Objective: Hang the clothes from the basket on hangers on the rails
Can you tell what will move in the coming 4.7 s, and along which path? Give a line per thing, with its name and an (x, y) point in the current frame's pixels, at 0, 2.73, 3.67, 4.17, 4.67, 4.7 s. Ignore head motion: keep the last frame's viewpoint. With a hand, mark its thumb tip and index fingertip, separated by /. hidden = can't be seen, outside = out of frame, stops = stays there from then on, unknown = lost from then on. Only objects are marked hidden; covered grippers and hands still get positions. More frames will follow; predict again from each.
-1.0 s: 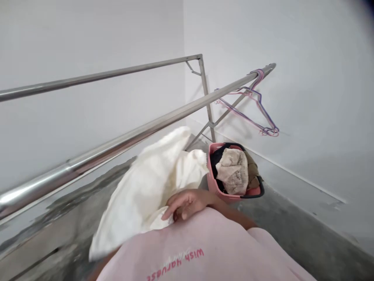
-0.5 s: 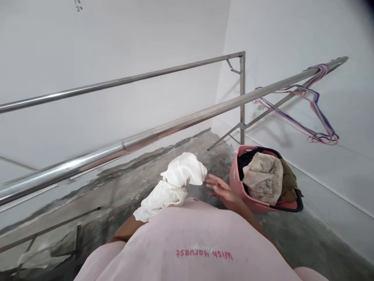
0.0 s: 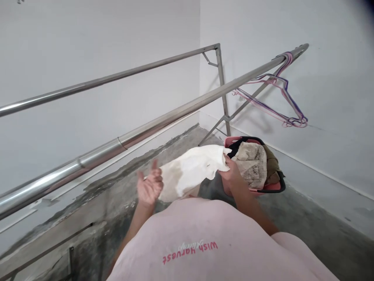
white scalloped-edge top: hidden (162, 187) (184, 172) (190, 171) (193, 169) (193, 169)
white hanger: hidden hidden (203, 160) (209, 144) (205, 140) (204, 140)
left hand: (143, 171)/(157, 164) (156, 182)/(162, 179) (171, 178)/(171, 176) (183, 201)/(189, 195) (188, 187)/(186, 177) (189, 188)/(186, 177)

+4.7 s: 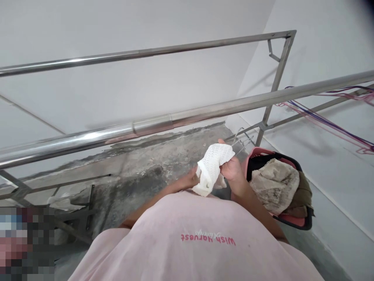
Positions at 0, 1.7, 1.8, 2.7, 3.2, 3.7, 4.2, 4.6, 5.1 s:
white scalloped-edge top: (212, 166) (189, 169) (189, 169) (188, 177) (187, 173) (185, 178) (191, 176) (194, 173) (203, 175)
white hanger: (237, 142) (217, 158) (217, 158) (205, 165) (204, 163) (198, 165) (197, 168) (200, 168) (204, 162)
left hand: (201, 182)/(201, 170) (181, 151)/(178, 155) (181, 151)/(178, 155) (182, 159)/(178, 160) (179, 160)/(176, 159) (181, 160)/(178, 158) (169, 159)/(167, 157) (171, 155)/(170, 154) (179, 164)/(180, 155)
right hand: (221, 150)/(216, 143) (245, 168)/(231, 169) (246, 168)/(232, 169) (213, 167)/(211, 172) (217, 167)/(212, 169) (213, 167)/(208, 171) (215, 170)/(217, 175) (214, 174)/(214, 177) (217, 163)/(215, 166)

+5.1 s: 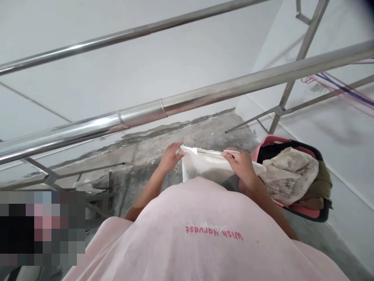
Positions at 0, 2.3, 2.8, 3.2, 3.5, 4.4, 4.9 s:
white scalloped-edge top: (209, 165) hidden (9, 232) stops
purple hanger: hidden hidden hidden hidden hidden outside (316, 165)
right hand: (224, 153)/(222, 156) (189, 156)/(190, 155) (191, 166)/(192, 164) unknown

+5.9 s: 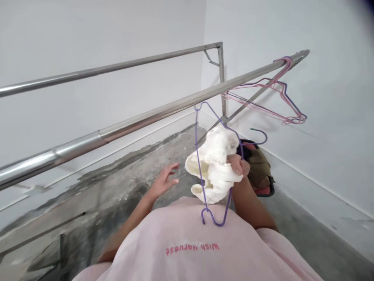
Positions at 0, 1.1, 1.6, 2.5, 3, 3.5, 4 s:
cream printed shirt: (215, 164) (162, 179) (131, 197) (171, 177) (180, 182) (167, 191) (166, 188)
purple hanger: (219, 160) (185, 151) (184, 168) (192, 145) (184, 147) (185, 159) (186, 153)
right hand: (243, 162)/(236, 173) (188, 158)/(185, 158) (192, 177)/(191, 175) (183, 166)/(187, 163) (188, 168)/(188, 164) (196, 165)/(193, 167) (203, 164)/(200, 169)

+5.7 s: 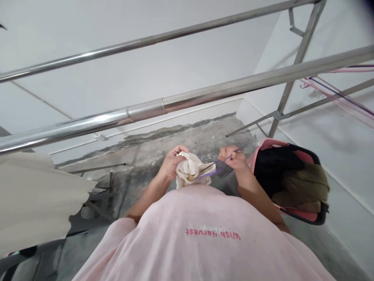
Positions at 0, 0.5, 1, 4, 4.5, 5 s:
cream printed shirt: (193, 170) (198, 168) (204, 166) (21, 221) outside hidden
purple hanger: hidden (204, 157) (208, 153) outside hidden hidden
left hand: (189, 156)/(186, 152) (172, 154)/(171, 149) (177, 157)/(180, 148) outside (48, 187)/(39, 187) (182, 162)/(182, 163)

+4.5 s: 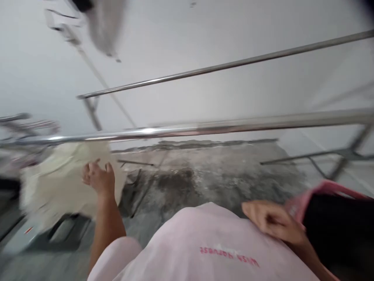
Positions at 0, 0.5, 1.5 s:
left hand: (114, 163)/(109, 162) (209, 175)/(209, 176) (208, 180)/(208, 181)
right hand: (265, 234)/(264, 236) outside outside

